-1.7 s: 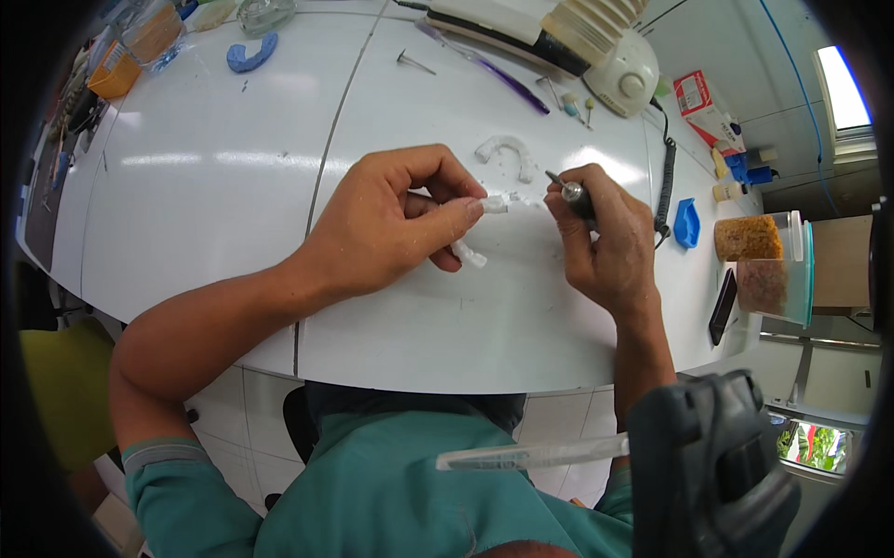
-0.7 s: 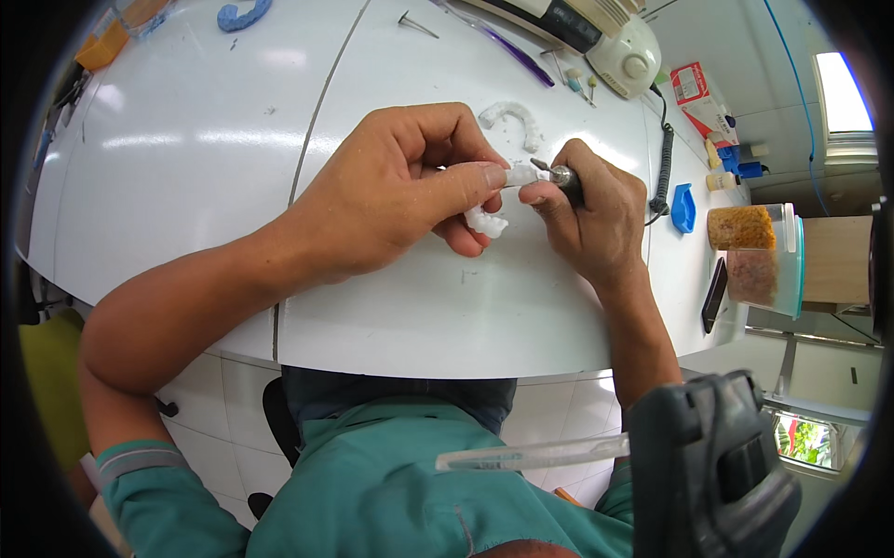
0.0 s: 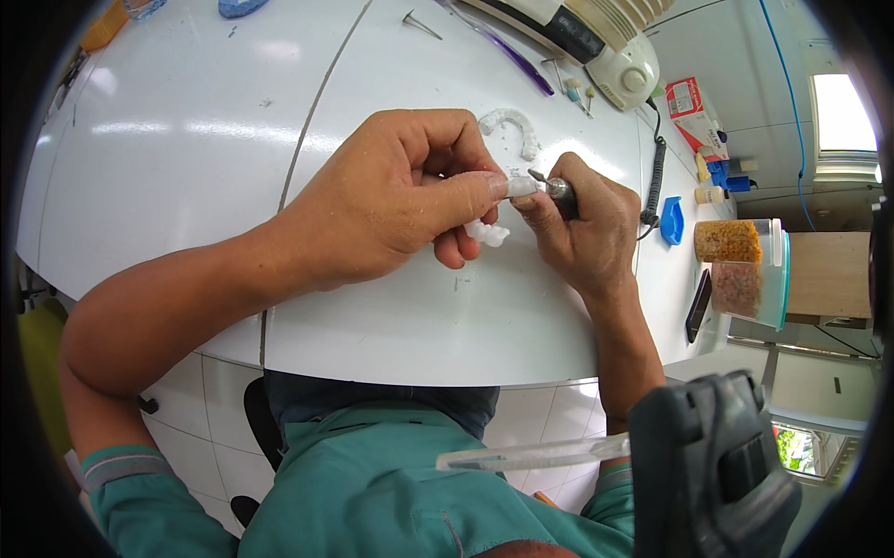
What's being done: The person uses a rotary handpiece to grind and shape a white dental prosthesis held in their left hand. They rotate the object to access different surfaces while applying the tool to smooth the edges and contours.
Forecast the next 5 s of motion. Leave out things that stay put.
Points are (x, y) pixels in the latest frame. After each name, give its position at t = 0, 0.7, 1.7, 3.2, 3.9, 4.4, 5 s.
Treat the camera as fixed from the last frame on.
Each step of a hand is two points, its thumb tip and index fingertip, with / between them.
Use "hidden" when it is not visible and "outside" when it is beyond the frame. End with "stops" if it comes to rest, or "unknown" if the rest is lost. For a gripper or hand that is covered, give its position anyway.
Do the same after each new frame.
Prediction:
right hand: (498, 199)/(552, 198) (502, 201)/(546, 200) (497, 204)/(546, 202) (484, 218)/(547, 206) (483, 219)/(548, 207) (483, 224)/(548, 208) (482, 227)/(551, 207)

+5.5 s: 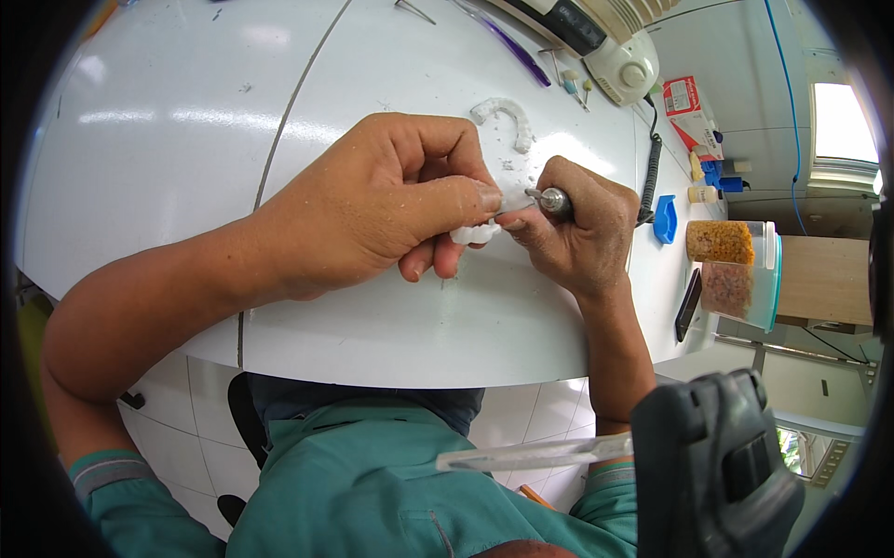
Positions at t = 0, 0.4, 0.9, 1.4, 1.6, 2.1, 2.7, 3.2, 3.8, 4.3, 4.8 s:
translucent white dental arch prosthesis: (511, 201) (511, 201) (512, 196) (511, 192) (511, 193) (510, 190) (511, 187) (510, 188) (507, 185) (511, 175) (513, 172)
left hand: (497, 196)/(480, 211) (500, 195)/(479, 211) (502, 192)/(478, 202) (500, 184)/(483, 198) (498, 187)/(481, 200) (499, 183)/(481, 196) (499, 181)/(480, 194) (497, 184)/(477, 196) (493, 180)/(475, 196) (501, 172)/(475, 187) (501, 169)/(476, 184)
right hand: (475, 229)/(546, 211) (476, 225)/(547, 211) (476, 221)/(548, 207) (477, 218)/(546, 207) (478, 216)/(543, 206) (476, 215)/(541, 203) (476, 210)/(540, 201) (477, 210)/(541, 204) (474, 209)/(540, 202) (475, 201)/(538, 191) (476, 197)/(537, 187)

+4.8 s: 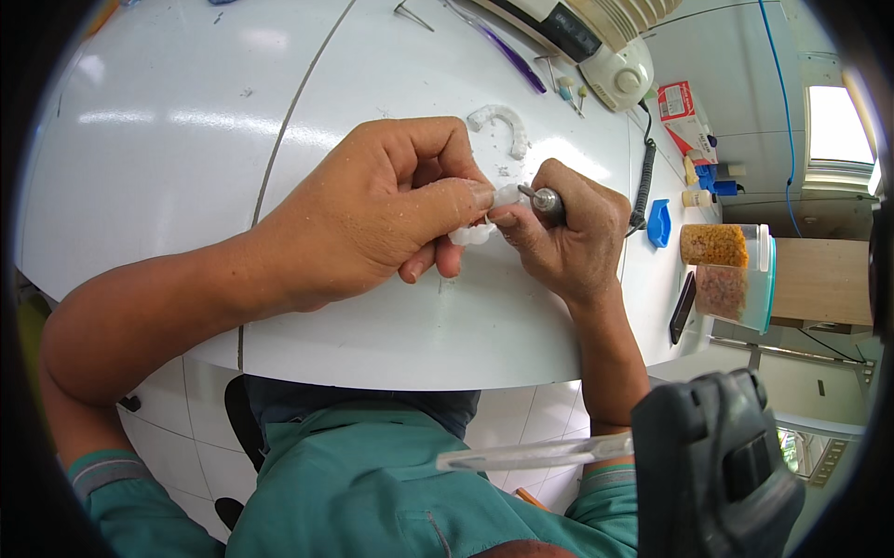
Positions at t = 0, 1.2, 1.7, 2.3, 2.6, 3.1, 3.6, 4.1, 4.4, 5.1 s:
translucent white dental arch prosthesis: (504, 197) (502, 188) (502, 179) (497, 191) (490, 216) (493, 200) (504, 202) (505, 206) (502, 204) (498, 201)
black and silver rotary handpiece: (548, 204) (552, 198) (591, 187) (577, 225) (584, 206) (570, 208) (553, 200) (549, 203) stops
left hand: (493, 195)/(471, 208) (494, 193)/(492, 197) (497, 186)/(491, 182) (497, 207)/(481, 198) (478, 226)/(473, 214) (485, 213)/(479, 202) (495, 213)/(492, 210) (495, 216)/(491, 213) (494, 216)/(486, 211) (494, 213)/(482, 206)
right hand: (473, 216)/(530, 204) (477, 206)/(542, 205) (508, 191)/(552, 186) (523, 210)/(525, 193) (539, 199)/(543, 197) (502, 222)/(542, 208) (480, 217)/(544, 204) (477, 218)/(538, 207) (479, 217)/(537, 210) (480, 210)/(534, 209)

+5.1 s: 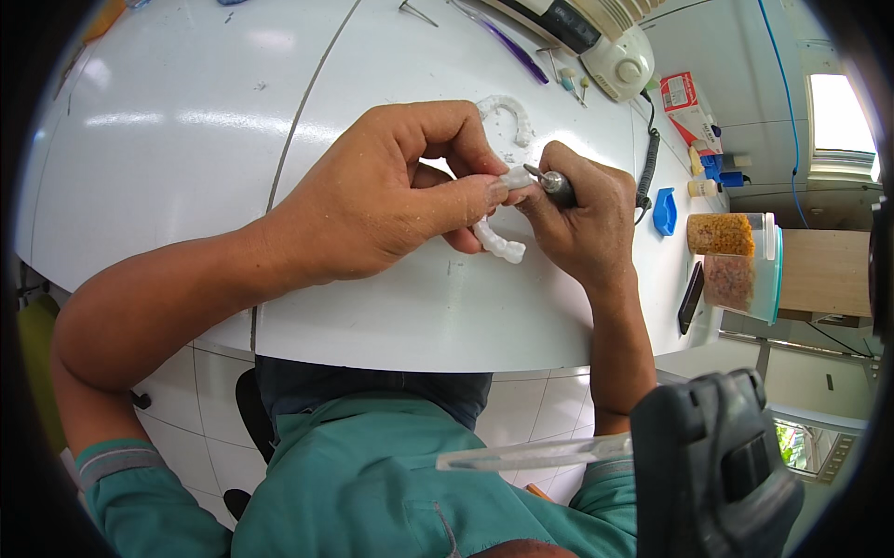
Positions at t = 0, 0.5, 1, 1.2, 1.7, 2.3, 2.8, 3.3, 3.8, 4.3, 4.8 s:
translucent white dental arch prosthesis: (513, 180) (514, 180) (515, 184) (515, 182) (514, 183) (514, 185) (516, 181) (517, 180) (516, 181) (517, 162) (511, 157)
black and silver rotary handpiece: (556, 187) (557, 189) (556, 190) (556, 189) (556, 189) (556, 190) (557, 187) (559, 187) (558, 190) (580, 176) (584, 166)
left hand: (508, 192)/(496, 186) (507, 190)/(495, 186) (510, 190)/(496, 188) (509, 188)/(498, 186) (506, 189)/(497, 186) (503, 188)/(497, 189) (509, 179)/(499, 188) (507, 175)/(499, 188) (511, 173)/(501, 190) (512, 160)/(510, 170) (503, 152)/(526, 141)
right hand: (493, 194)/(547, 194) (491, 195)/(546, 195) (489, 198)/(542, 195) (488, 197)/(542, 195) (489, 196)/(542, 193) (486, 200)/(543, 196) (486, 197)/(543, 194) (485, 197)/(544, 194) (487, 198)/(545, 191) (487, 192)/(564, 188) (500, 168)/(568, 180)

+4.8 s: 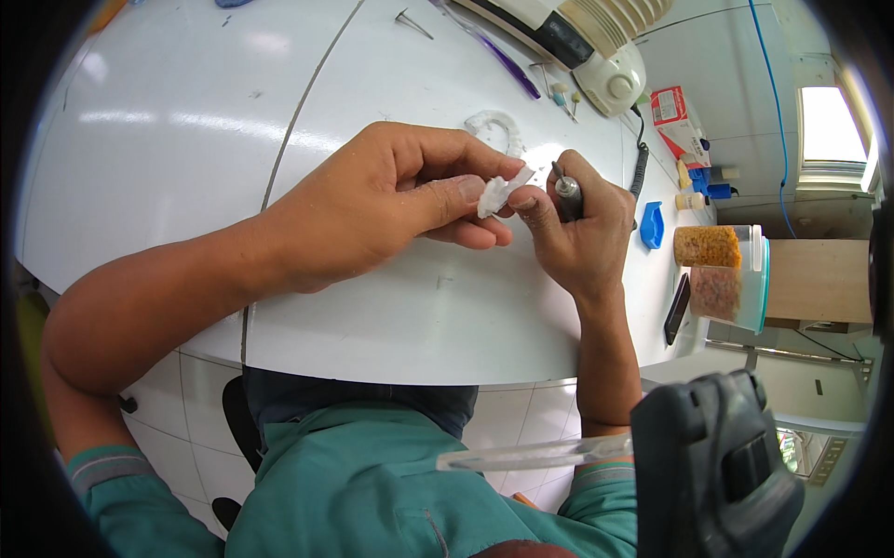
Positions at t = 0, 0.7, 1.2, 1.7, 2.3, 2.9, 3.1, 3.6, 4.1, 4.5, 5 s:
translucent white dental arch prosthesis: (499, 193) (499, 193) (501, 195) (488, 187) (466, 172) (475, 191) (481, 199) (489, 205) (481, 197) (479, 195) (512, 248)
black and silver rotary handpiece: (568, 194) (562, 196) (560, 206) (558, 195) (578, 207) (529, 268) (525, 267) (523, 267) (515, 279) (523, 279) (584, 227)
left hand: (491, 190)/(514, 175) (497, 210)/(510, 177) (493, 207)/(517, 170) (481, 199)/(501, 167) (474, 216)/(495, 139) (476, 227)/(481, 169) (477, 238)/(484, 176) (479, 239)/(488, 185) (480, 231)/(482, 191) (480, 222)/(478, 190) (491, 256)/(502, 233)
right hand: (490, 199)/(554, 206) (484, 206)/(551, 206) (482, 223)/(549, 211) (542, 200)/(552, 184) (550, 208)/(569, 195) (487, 234)/(512, 214) (492, 230)/(506, 213) (500, 232)/(509, 216) (486, 234)/(502, 223) (488, 247)/(509, 221) (532, 244)/(559, 214)

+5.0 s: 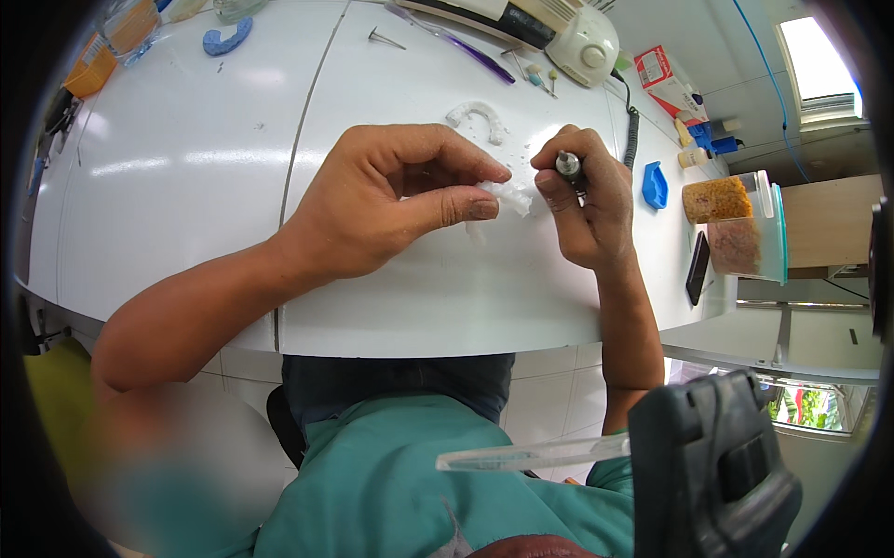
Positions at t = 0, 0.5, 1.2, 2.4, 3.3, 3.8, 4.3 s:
translucent white dental arch prosthesis: (500, 193) (539, 204) (542, 207) (534, 207) (534, 205) (535, 204) hidden
black and silver rotary handpiece: (570, 169) (562, 186) (559, 191) (560, 189) (559, 190) (562, 190) (566, 192)
left hand: (480, 202)/(489, 181) (514, 222)/(515, 195) (513, 223)/(517, 201) (513, 223)/(508, 203) stops
right hand: (521, 191)/(545, 162) (523, 267)/(552, 191) (529, 271)/(553, 199) (518, 271)/(553, 196) stops

